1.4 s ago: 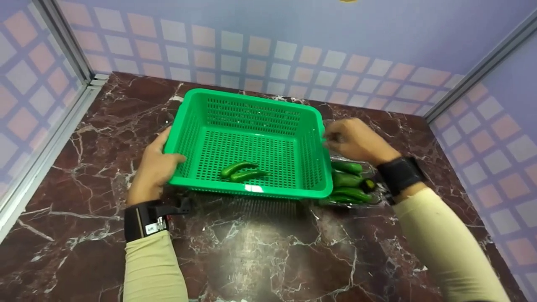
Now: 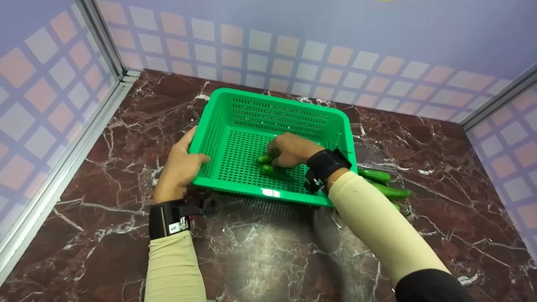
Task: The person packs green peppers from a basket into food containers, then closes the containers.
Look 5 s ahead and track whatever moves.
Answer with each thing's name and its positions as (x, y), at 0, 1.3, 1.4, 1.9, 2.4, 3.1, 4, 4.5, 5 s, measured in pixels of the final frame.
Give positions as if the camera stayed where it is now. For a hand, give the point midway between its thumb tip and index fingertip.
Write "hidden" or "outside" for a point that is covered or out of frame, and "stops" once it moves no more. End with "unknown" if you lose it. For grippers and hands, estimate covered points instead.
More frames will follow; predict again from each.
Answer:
pair of green peppers: (272, 165) (278, 161) (278, 155) (311, 143) (334, 145) (373, 153) (380, 189) (382, 200) (381, 189)
right hand: (267, 159) (274, 162) (273, 160) (295, 143) (319, 142) (358, 140) (389, 185) (389, 200) (387, 185)

